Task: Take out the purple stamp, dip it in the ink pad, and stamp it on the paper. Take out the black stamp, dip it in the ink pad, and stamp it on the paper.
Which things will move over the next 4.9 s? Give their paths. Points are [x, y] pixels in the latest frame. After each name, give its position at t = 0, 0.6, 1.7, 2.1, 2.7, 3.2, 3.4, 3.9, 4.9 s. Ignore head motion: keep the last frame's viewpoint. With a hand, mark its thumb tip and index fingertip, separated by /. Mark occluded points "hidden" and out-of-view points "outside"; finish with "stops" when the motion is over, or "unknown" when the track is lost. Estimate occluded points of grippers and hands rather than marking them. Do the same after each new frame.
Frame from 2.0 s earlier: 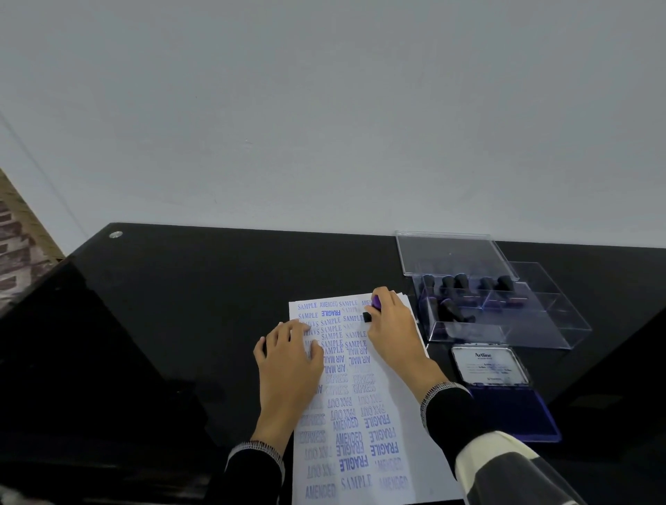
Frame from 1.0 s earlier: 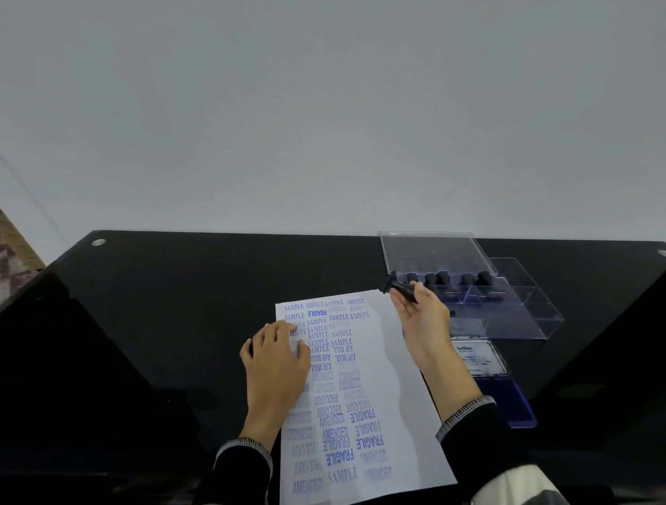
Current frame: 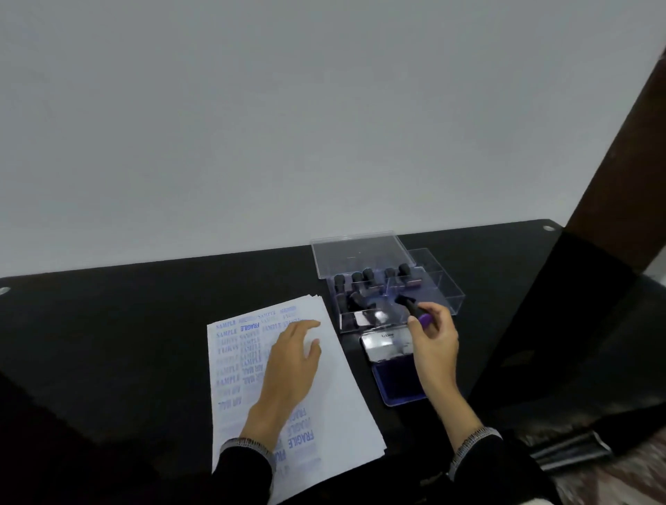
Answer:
black stamp with purple cap: [414, 310] [391, 284] [374, 304] stops
black stamp with purple cap: [356, 301] [356, 301] [356, 301] [373, 297] [386, 309] [422, 327] [428, 343] [415, 352] [412, 352]
left hand: [316, 336]/[318, 319] [343, 339]/[333, 302] [343, 288]/[352, 285] [367, 302]/[375, 290] [393, 306]/[383, 298] [369, 355]/[366, 346] [396, 404]/[373, 354] [394, 400]/[372, 351] [265, 361]/[236, 343]
right hand: [410, 318]/[416, 306] [389, 284]/[391, 275] [419, 287]/[415, 286] [424, 295]/[415, 301] [413, 306]/[390, 318] [441, 319]/[437, 323] [443, 325]/[429, 322] [405, 360]/[405, 350] [406, 362]/[410, 349]

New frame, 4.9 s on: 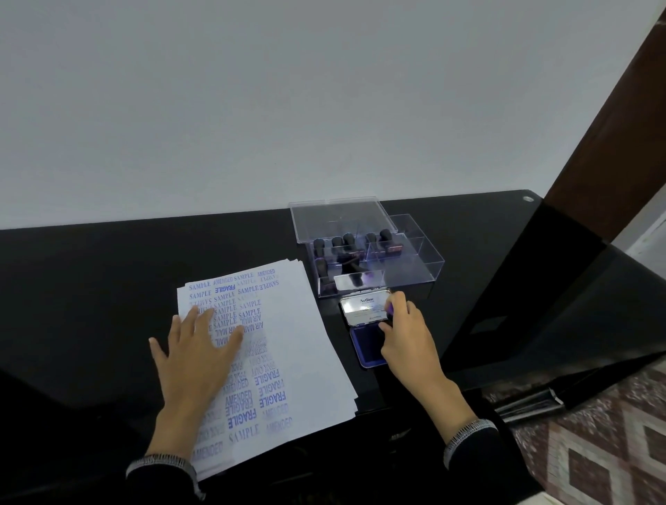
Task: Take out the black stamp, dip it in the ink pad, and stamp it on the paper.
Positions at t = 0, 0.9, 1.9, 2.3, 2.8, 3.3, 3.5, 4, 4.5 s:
black stamp with purple cap: [390, 315] [389, 317] [388, 315] [346, 296] [298, 301] [274, 280] [272, 284] [269, 288] [268, 290]
left hand: [239, 325]/[208, 306] [239, 324]/[208, 305] [238, 323]/[209, 305] [248, 324]/[236, 301] [246, 333]/[203, 304] [267, 322]/[255, 294] [270, 322]/[253, 285] [270, 322]/[257, 289] [263, 319]/[248, 287]
right hand: [384, 325]/[388, 313] [384, 327]/[386, 315] [387, 329]/[386, 318] [332, 300]/[339, 290] [292, 292]/[299, 288] [272, 277]/[272, 267] [273, 283]/[268, 267] [268, 290]/[262, 269] [273, 293]/[264, 275]

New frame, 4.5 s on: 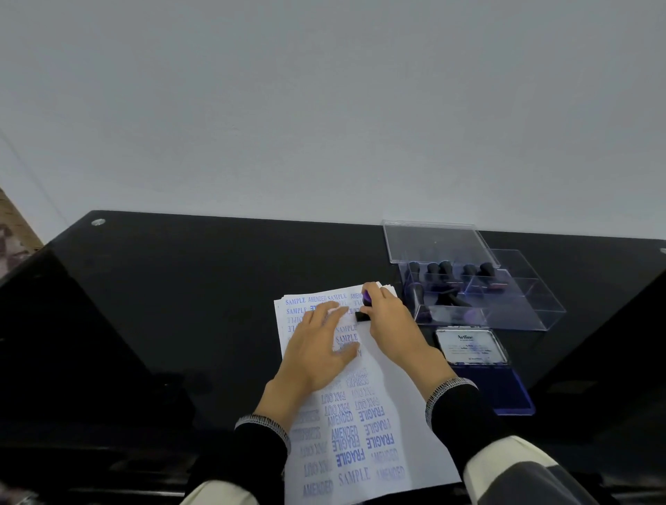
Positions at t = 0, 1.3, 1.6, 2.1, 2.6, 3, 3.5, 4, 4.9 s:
black stamp with purple cap: [365, 307] [365, 307] [389, 286] [415, 280] [450, 300] [558, 371] [539, 380] [511, 378] [515, 379]
left hand: [359, 336]/[346, 300] [299, 324]/[272, 304] [300, 324]/[273, 305] [299, 325]/[274, 307] [336, 335]/[338, 325] [472, 405]/[460, 366] [476, 408]/[458, 362] [475, 406]/[456, 360] [313, 341]/[300, 321]
right hand: [369, 311]/[362, 291] [372, 310]/[361, 284] [391, 280]/[390, 270] [420, 276]/[415, 269] [459, 296]/[452, 286] [543, 344]/[550, 367] [522, 359]/[533, 377] [502, 364]/[517, 380] [505, 368]/[516, 384]

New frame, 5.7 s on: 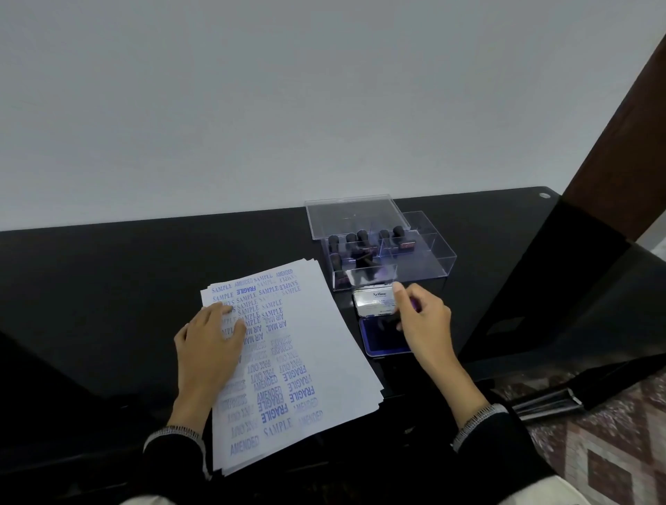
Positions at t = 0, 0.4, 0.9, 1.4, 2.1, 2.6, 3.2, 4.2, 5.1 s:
black stamp with purple cap: [406, 313] [368, 312] [378, 312] [377, 305] [382, 318] [381, 318] [364, 291] [290, 284] [290, 285]
right hand: [397, 285]/[400, 313] [362, 297]/[373, 311] [365, 309]/[371, 309] [361, 309]/[367, 294] [370, 315]/[375, 304] [370, 316]/[374, 305] [356, 290]/[357, 280] [284, 279]/[289, 272] [283, 281]/[291, 271]

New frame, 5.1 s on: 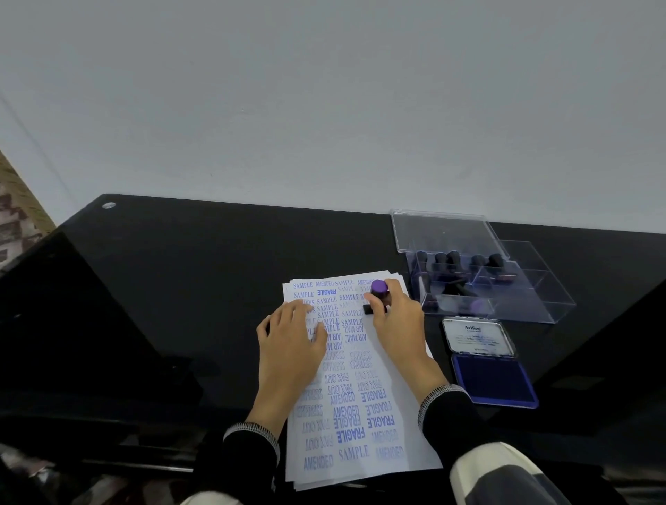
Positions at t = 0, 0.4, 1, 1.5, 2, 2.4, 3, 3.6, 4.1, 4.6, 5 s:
black stamp with purple cap: [376, 298] [376, 299] [376, 299] [376, 300] [376, 297] [375, 298] [375, 298] [382, 295] [425, 288] [420, 294] [469, 322]
right hand: [369, 292]/[378, 283] [370, 295]/[380, 287] [370, 293]/[381, 286] [371, 294]/[382, 286] [369, 291]/[380, 283] [369, 292]/[381, 282] [370, 293]/[381, 284] [376, 289]/[385, 284] [427, 280]/[425, 281] [421, 287]/[427, 284] [467, 314]/[469, 312]

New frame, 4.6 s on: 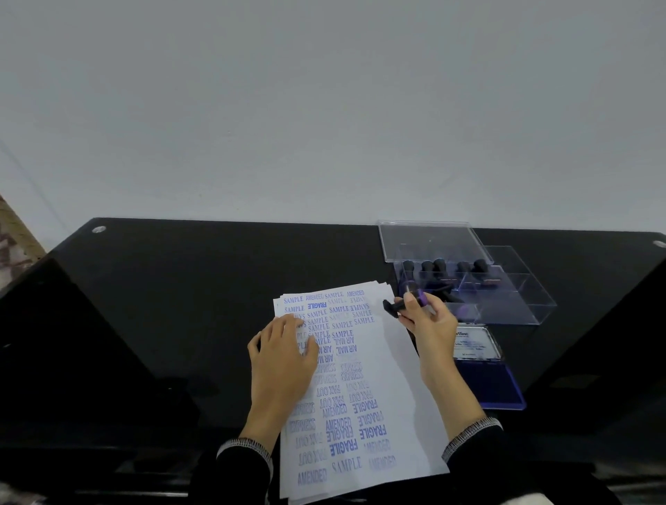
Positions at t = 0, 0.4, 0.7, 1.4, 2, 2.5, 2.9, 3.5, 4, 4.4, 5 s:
black stamp with purple cap: [406, 303] [454, 328] [506, 358] [492, 363] [499, 360] [489, 363] [488, 363] [487, 364] [488, 361] [487, 357] [373, 316]
right hand: [407, 296]/[412, 293] [452, 321]/[454, 318] [497, 350]/[498, 348] [479, 359]/[487, 352] [483, 353]/[492, 344] [476, 362]/[482, 348] [475, 363]/[481, 351] [475, 364]/[480, 352] [476, 362]/[480, 349] [474, 356]/[478, 346] [369, 310]/[367, 301]

